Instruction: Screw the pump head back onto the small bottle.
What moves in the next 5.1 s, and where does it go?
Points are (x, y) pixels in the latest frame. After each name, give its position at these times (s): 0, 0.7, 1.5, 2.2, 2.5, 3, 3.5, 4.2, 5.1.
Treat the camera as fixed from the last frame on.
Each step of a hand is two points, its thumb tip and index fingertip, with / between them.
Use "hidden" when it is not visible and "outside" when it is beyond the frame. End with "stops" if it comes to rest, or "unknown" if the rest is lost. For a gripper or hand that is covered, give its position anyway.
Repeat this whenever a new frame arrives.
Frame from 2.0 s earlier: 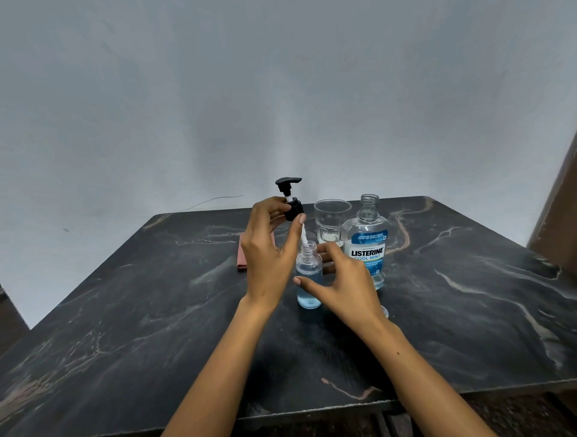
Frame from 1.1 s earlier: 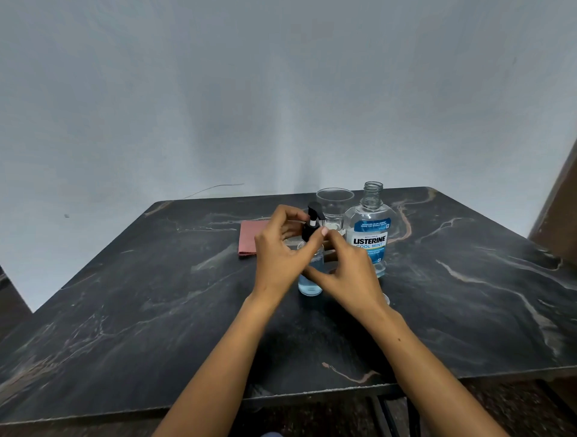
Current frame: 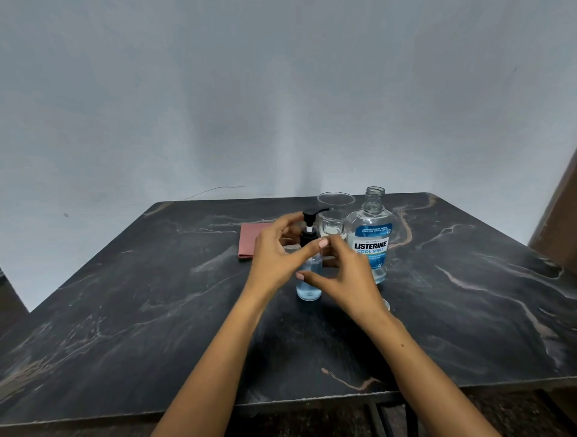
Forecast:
left hand: (325, 239)/(311, 218) (319, 232)/(311, 227) (327, 242)/(307, 229) (326, 244)/(305, 230) (320, 242)/(308, 228) (323, 241)/(308, 232) (317, 237)/(307, 226) (320, 240)/(299, 223) (395, 231)/(363, 192)
right hand: (295, 274)/(312, 247) (295, 272)/(314, 247) (294, 274)/(312, 249) (292, 274)/(310, 247) (294, 273)/(312, 247) (294, 273)/(315, 248) (291, 270)/(315, 243) (309, 272)/(325, 248) (375, 317)/(376, 295)

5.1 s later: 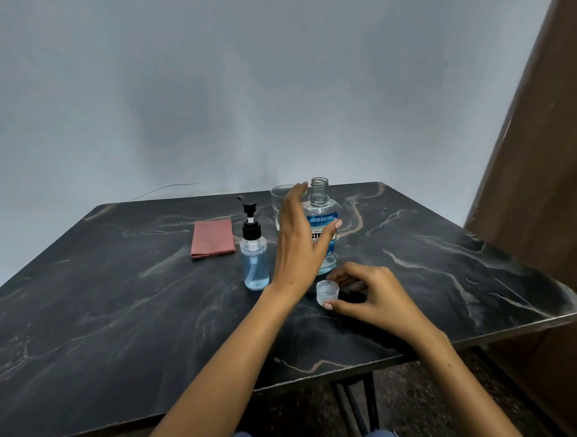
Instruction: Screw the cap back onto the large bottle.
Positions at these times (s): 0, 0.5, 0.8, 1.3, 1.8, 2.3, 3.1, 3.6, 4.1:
translucent bottle cap: (327, 293) (338, 262) (344, 206) (326, 184) (324, 181) (318, 187) (319, 190) stops
left hand: (339, 219)/(308, 183) (319, 223)/(299, 203) (323, 227)/(304, 205) stops
right hand: (324, 302)/(326, 282) (332, 276)/(337, 252) (339, 216)/(352, 187) (329, 183)/(320, 162) (326, 181)/(313, 159) (310, 191)/(310, 173) (321, 194)/(323, 163) (316, 193)/(318, 175) (319, 193)/(313, 177)

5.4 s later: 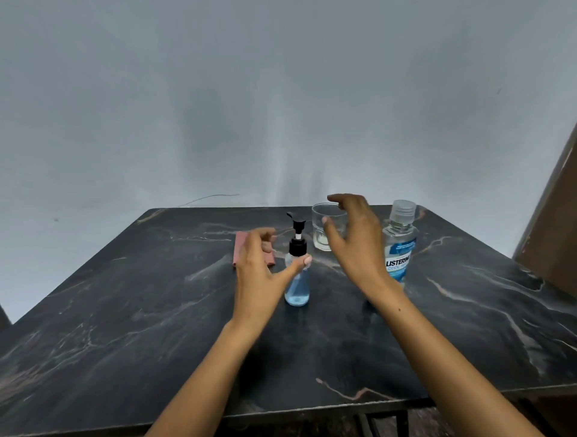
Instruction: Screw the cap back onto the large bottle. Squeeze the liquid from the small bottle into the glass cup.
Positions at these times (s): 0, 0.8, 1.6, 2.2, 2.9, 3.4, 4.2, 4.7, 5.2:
black pump head: (298, 238) (295, 239) (280, 241) (290, 249) (357, 257) (369, 255) (372, 253) (369, 248) (355, 258)
small clear bottle of blue liquid: (298, 280) (293, 280) (282, 283) (290, 294) (350, 305) (362, 301) (366, 300) (371, 304) (394, 320)
clear glass cup: (325, 226) (321, 221) (321, 268) (322, 269) (321, 270) (319, 279) (317, 287) stops
left hand: (311, 259)/(278, 233) (313, 268)/(297, 247) (301, 274)/(283, 260) (311, 290)/(289, 260) (332, 291)/(297, 251) (331, 302)/(308, 256) (327, 313)/(307, 266) stops
right hand: (327, 216)/(329, 196) (313, 214)/(343, 200) (310, 263)/(351, 226) (318, 269)/(338, 232) (335, 278)/(350, 255) (347, 281)/(365, 225) (354, 289)/(367, 234) (347, 298)/(357, 218) (368, 315)/(332, 234)

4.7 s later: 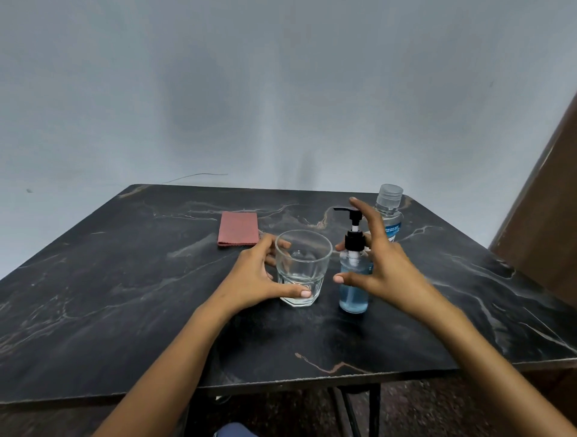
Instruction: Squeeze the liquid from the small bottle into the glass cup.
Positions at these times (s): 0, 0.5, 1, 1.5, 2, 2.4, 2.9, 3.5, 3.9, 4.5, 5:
black pump head: (355, 230) (341, 239) (342, 249) (340, 248) (339, 248) (338, 242) (340, 241) (339, 243) (339, 241) (345, 231) (358, 236)
small clear bottle of blue liquid: (354, 283) (376, 299) (385, 302) (381, 299) (380, 299) (378, 295) (380, 296) (378, 296) (376, 296) (362, 291) (346, 285)
right hand: (331, 278)/(346, 199) (350, 294)/(320, 215) (354, 302)/(322, 233) (344, 294)/(318, 237) (345, 293)/(318, 238) (340, 291)/(315, 229) (341, 294)/(318, 223) (337, 285)/(316, 222) (336, 285)/(316, 222) (333, 276)/(329, 211) (327, 269)/(355, 214)

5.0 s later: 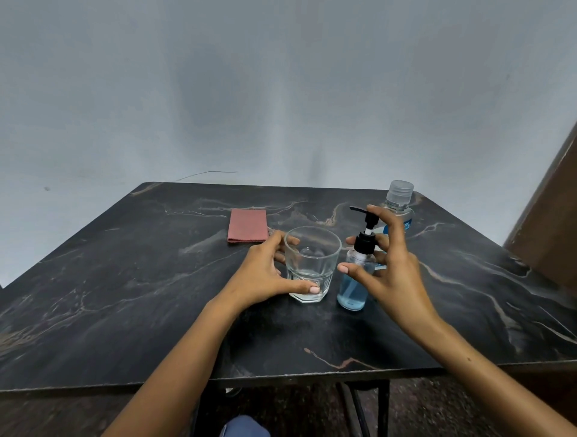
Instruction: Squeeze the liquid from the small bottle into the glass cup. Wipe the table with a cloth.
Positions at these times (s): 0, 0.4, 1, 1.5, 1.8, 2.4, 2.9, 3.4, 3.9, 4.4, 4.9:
black pump head: (368, 232) (364, 234) (336, 210) (328, 185) stops
small clear bottle of blue liquid: (356, 282) (352, 280) (325, 250) (320, 218) (320, 214) stops
translucent bottle cap: (400, 192) (400, 192) (400, 192) (400, 192) (400, 192) (400, 192) (400, 192) (383, 180) (370, 165) stops
large Listerine bottle: (398, 223) (398, 223) (398, 223) (398, 223) (398, 223) (398, 223) (398, 223) (378, 221) (363, 200) stops
clear glass cup: (311, 263) (311, 263) (291, 237) (288, 212) stops
left hand: (320, 287)/(302, 243) (317, 286)/(302, 242) (298, 258)/(284, 226) (293, 230)/(278, 205) (293, 226)/(280, 203) (290, 233)/(280, 221) (296, 244)/(290, 235) (290, 240)/(286, 231) (286, 239)/(283, 231) (268, 230)/(265, 223) (227, 240)/(224, 224)
right hand: (336, 266)/(366, 210) (333, 269)/(368, 216) (314, 237)/(334, 215) (313, 209)/(325, 200) (314, 206)/(326, 196) (310, 243)/(323, 213) (363, 267)/(414, 233) (348, 238)/(386, 220) (342, 214)/(377, 206) (320, 213)/(346, 191) (232, 236)/(243, 236)

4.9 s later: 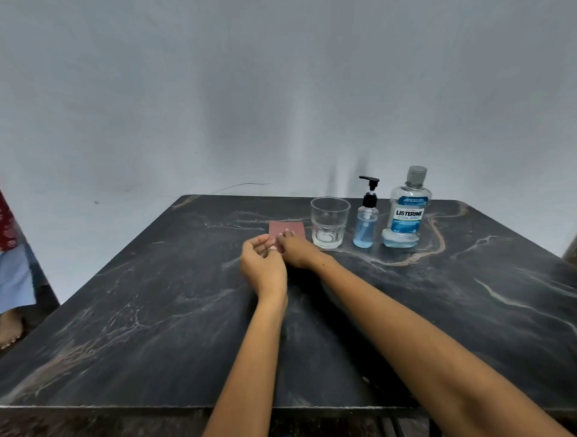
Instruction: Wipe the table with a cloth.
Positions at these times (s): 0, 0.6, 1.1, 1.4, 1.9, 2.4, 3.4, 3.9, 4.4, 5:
folded pink cloth: (287, 234) (287, 233) (292, 231) (353, 255) (421, 305) (423, 316) (469, 328) (380, 280) (328, 290) (328, 341)
left hand: (269, 254)/(267, 238) (275, 254)/(271, 240) (271, 257)/(269, 241) (288, 253)/(287, 246) (312, 336)/(304, 304) (320, 346)/(314, 304) (314, 345)/(314, 307) (317, 342)/(317, 307) (298, 331)/(298, 299) (290, 327)/(291, 304)
right hand: (272, 250)/(281, 249) (278, 246)/(280, 245) (305, 225)/(288, 226) (376, 237)/(366, 235) (397, 318)/(401, 312) (415, 337)/(402, 307) (447, 329)/(442, 309) (365, 283)/(362, 286) (329, 299)/(315, 285) (336, 360)/(311, 340)

